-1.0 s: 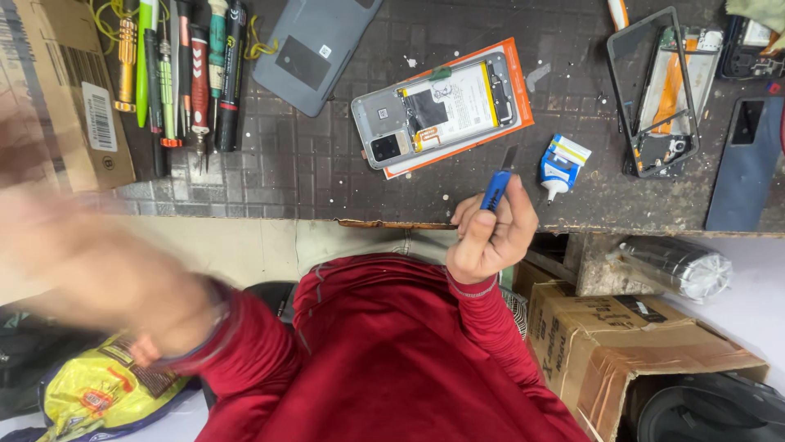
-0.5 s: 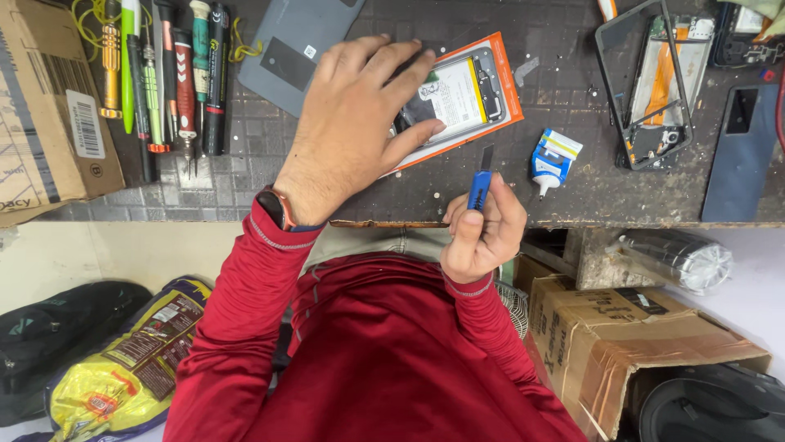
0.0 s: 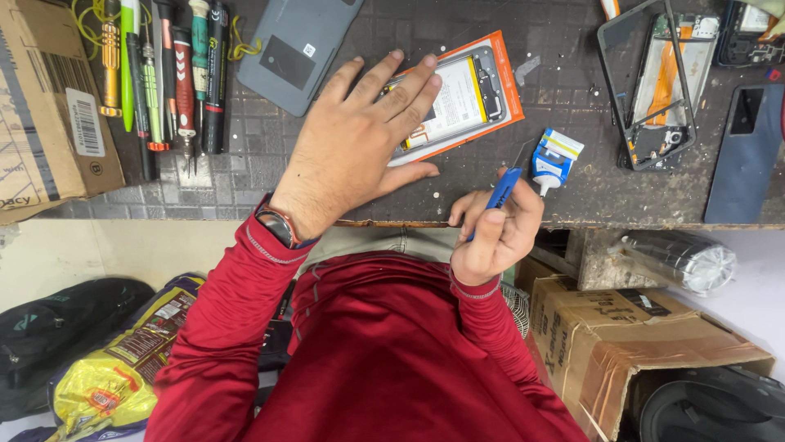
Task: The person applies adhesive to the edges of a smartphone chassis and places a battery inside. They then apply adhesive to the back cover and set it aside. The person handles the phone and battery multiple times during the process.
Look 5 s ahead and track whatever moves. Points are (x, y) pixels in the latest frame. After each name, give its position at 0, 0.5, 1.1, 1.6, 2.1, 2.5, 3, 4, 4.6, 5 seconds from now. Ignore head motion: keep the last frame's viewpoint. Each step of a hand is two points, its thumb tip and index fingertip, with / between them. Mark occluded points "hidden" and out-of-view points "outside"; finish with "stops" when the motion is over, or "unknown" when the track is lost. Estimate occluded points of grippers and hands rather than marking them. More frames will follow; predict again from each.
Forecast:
open smartphone chassis with battery: (429, 104) (434, 110) (438, 108) (436, 108) (431, 125) (414, 173) (413, 178) (400, 180) stops
flat orange and white box: (444, 103) (445, 103) (448, 101) (447, 100) (447, 114) (428, 162) (427, 173) (422, 169) stops
blue utility knife: (502, 193) (510, 198) (507, 194) (612, 171) outside outside stops
blue and white glue tube: (554, 161) (554, 161) (554, 161) (554, 161) (554, 161) (554, 161) (554, 161) (581, 176) (582, 240) (547, 284)
gray phone back cover: (298, 44) (298, 44) (298, 44) (298, 44) (298, 44) (298, 44) (298, 44) outside (364, 207) (390, 189)
left hand: (429, 171)/(430, 80) (427, 162)/(449, 81) (421, 151)/(434, 60) (420, 158)/(421, 47) (391, 161)/(394, 73) (381, 203)/(388, 125) (379, 217)/(375, 136) (289, 51)/(271, 17) (368, 196)/(398, 189) (414, 242)/(459, 164)
right hand: (498, 213)/(509, 177) (508, 210)/(511, 175) (505, 205)/(509, 174) (608, 189)/(617, 164) outside (457, 227)/(474, 109) (463, 222)/(475, 131) (575, 169)/(588, 159) (568, 220)/(593, 199) (538, 247)/(557, 246)

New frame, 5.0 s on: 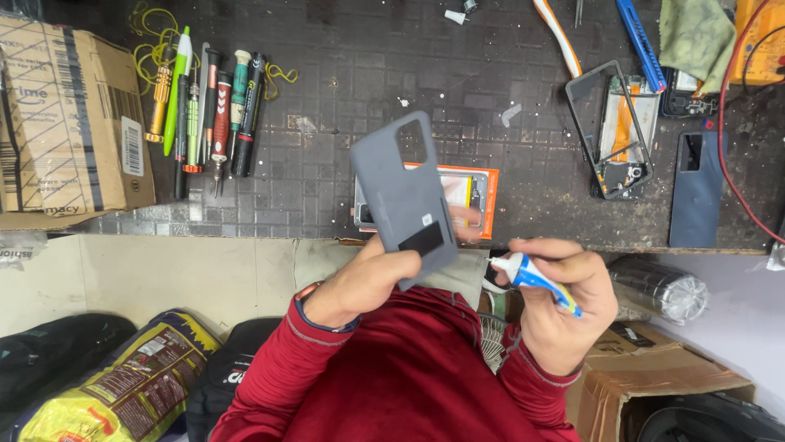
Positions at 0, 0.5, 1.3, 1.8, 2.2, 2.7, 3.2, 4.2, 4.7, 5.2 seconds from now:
blue and white glue tube: (537, 279) (514, 255) (491, 226) (479, 232) (464, 252) (448, 269) (442, 298) (469, 318) (490, 312) (507, 305)
gray phone back cover: (404, 199) (467, 229) (475, 228) (480, 225) (473, 208) (468, 198) (455, 183) (377, 188) (372, 199) (371, 202)
left hand: (415, 261)/(453, 192) (416, 211)/(488, 224) (429, 217)/(487, 247) (433, 218)/(487, 226) (426, 206)/(491, 204) (418, 194)/(494, 194) (403, 186)/(494, 183) (341, 230)/(417, 152) (341, 256)/(417, 169) (338, 259)/(416, 171)
right hand: (526, 267)/(543, 266) (510, 244)/(511, 233) (498, 233)/(502, 204) (488, 254)/(490, 222) (477, 268)/(475, 240) (463, 284)/(466, 255) (453, 297)/(459, 274) (484, 324)/(492, 294) (498, 318)/(509, 293) (518, 304)/(530, 284)

